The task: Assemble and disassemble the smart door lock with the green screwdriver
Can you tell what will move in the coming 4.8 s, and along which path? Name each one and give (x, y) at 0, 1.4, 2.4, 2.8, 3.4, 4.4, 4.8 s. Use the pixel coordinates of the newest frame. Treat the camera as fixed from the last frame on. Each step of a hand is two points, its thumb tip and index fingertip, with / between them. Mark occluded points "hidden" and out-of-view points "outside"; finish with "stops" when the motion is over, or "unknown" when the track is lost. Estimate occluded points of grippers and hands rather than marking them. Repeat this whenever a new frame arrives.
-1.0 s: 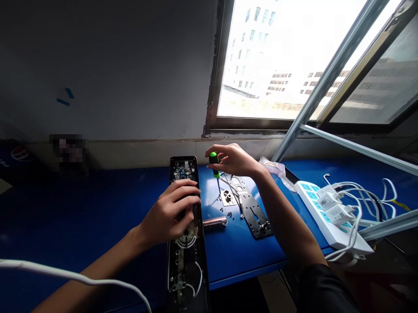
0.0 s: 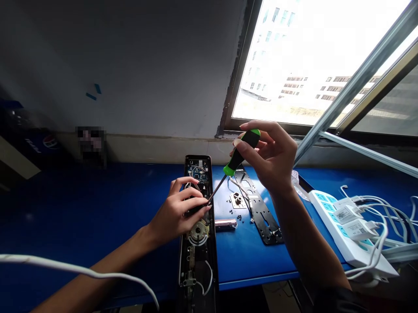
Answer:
green and black screwdriver: (238, 156) (243, 157) (243, 148) (222, 154) (219, 155) (223, 160) (222, 159)
left hand: (206, 207)/(209, 205) (205, 202)/(209, 197) (202, 197)/(202, 182) stops
right hand: (236, 144)/(243, 132) (237, 146)/(252, 133) (230, 164)/(253, 120) (216, 167)/(221, 134) (217, 165)/(214, 131) (225, 167)/(222, 140) (228, 162)/(224, 136)

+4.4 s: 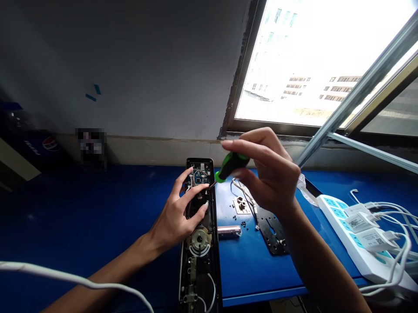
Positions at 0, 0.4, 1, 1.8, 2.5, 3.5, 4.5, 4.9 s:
green and black screwdriver: (229, 166) (228, 164) (226, 162) (226, 166) (227, 162) (232, 173) (232, 172) (245, 160)
left hand: (204, 203)/(208, 186) (203, 203)/(207, 186) (203, 203)/(207, 186) (203, 203)/(206, 187) (202, 202)/(205, 186) (213, 231)/(224, 215) (205, 216)/(218, 204) (200, 220)/(211, 204)
right hand: (231, 174)/(228, 143) (234, 167)/(230, 139) (236, 166)/(233, 136) (234, 167)/(226, 144) (231, 169)/(222, 136) (227, 175)/(225, 167) (224, 170)/(219, 160) (248, 144)/(252, 128)

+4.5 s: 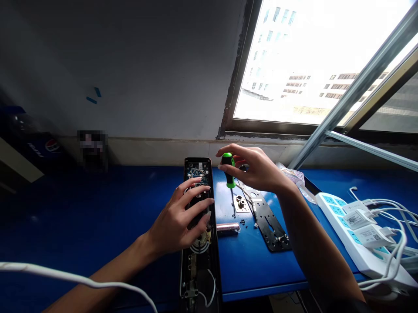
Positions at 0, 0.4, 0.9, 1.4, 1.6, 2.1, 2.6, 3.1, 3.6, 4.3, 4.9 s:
green and black screwdriver: (229, 171) (239, 159) (235, 155) (231, 159) (225, 162) (212, 166) (190, 175) (186, 187) (183, 181) (184, 183) (189, 187)
left hand: (203, 214)/(216, 202) (198, 217)/(208, 202) (200, 206)/(203, 204) (200, 209)/(201, 208) (201, 209)/(202, 209) (186, 209)/(180, 201) (184, 208)/(186, 204) stops
right hand: (221, 169)/(217, 160) (242, 144)/(245, 128) (242, 144)/(254, 125) (234, 151)/(246, 130) (228, 163)/(235, 129) (208, 186)/(218, 137) (194, 194)/(183, 157) (191, 196)/(180, 168) (202, 184)/(177, 159) (201, 186)/(178, 159) (193, 197)/(184, 169)

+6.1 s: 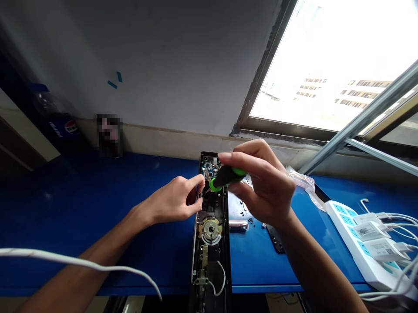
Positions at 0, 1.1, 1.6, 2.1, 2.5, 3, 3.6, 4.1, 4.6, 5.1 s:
green and black screwdriver: (225, 177) (223, 179) (226, 172) (285, 161) (269, 166) (257, 174) (262, 174) (282, 164) (269, 149) (269, 151)
left hand: (201, 201)/(203, 197) (207, 203)/(206, 190) (208, 203)/(206, 186) (210, 201)/(206, 188) (226, 202)/(234, 194) (243, 211)/(241, 208) (241, 211)/(239, 208) (229, 209)/(238, 194) (215, 199)/(219, 196) (213, 198)/(216, 198)
right hand: (227, 186)/(225, 157) (227, 194)/(224, 159) (221, 188)/(223, 153) (265, 173)/(301, 123) (260, 174)/(269, 147) (252, 178)/(254, 160) (256, 177)/(261, 158) (270, 166)/(286, 136) (263, 146)/(282, 115) (260, 149)/(286, 121)

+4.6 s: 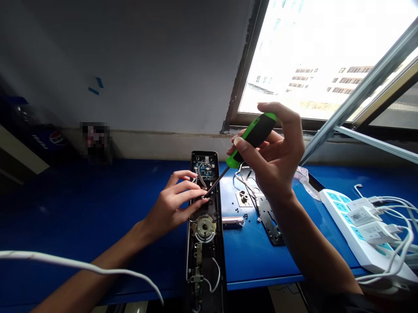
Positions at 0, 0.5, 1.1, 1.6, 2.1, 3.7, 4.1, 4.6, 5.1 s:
green and black screwdriver: (246, 145) (245, 148) (244, 151) (243, 152) (217, 172) (199, 194) (196, 188) (194, 188) (200, 194)
left hand: (204, 199)/(208, 196) (202, 198)/(205, 198) (203, 200)/(204, 200) (201, 198)/(201, 200) (192, 199)/(186, 199) (196, 201)/(193, 187) stops
right hand: (239, 142)/(255, 110) (237, 146)/(258, 115) (235, 153)/(256, 119) (226, 160)/(253, 119) (206, 189)/(212, 152) (201, 203)/(186, 174) (207, 194)/(185, 164) (209, 194)/(183, 169) (198, 206)/(188, 173)

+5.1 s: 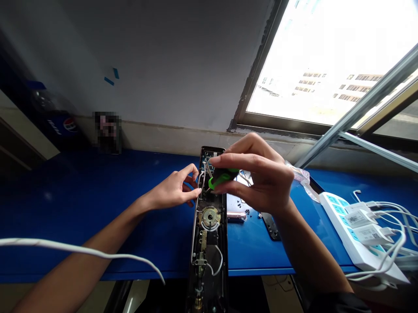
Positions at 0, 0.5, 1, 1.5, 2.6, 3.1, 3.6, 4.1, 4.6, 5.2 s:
green and black screwdriver: (221, 178) (220, 174) (216, 175) (217, 179) (219, 164) (261, 160) (254, 168) (253, 167) (249, 144) (252, 145)
left hand: (204, 192)/(201, 180) (204, 192)/(202, 179) (203, 192)/(201, 181) (204, 192)/(200, 185) (200, 184)/(198, 178) (218, 199)/(227, 187) (225, 204)/(233, 189) (223, 196)/(230, 184) (211, 192)/(215, 187) (213, 192)/(212, 190)
right hand: (216, 190)/(214, 158) (222, 182)/(210, 156) (222, 187)/(207, 160) (216, 188)/(206, 164) (213, 174)/(207, 152) (252, 161)/(266, 136) (247, 169)/(250, 153) (247, 169)/(250, 152) (244, 138)/(258, 117) (245, 143)/(266, 121)

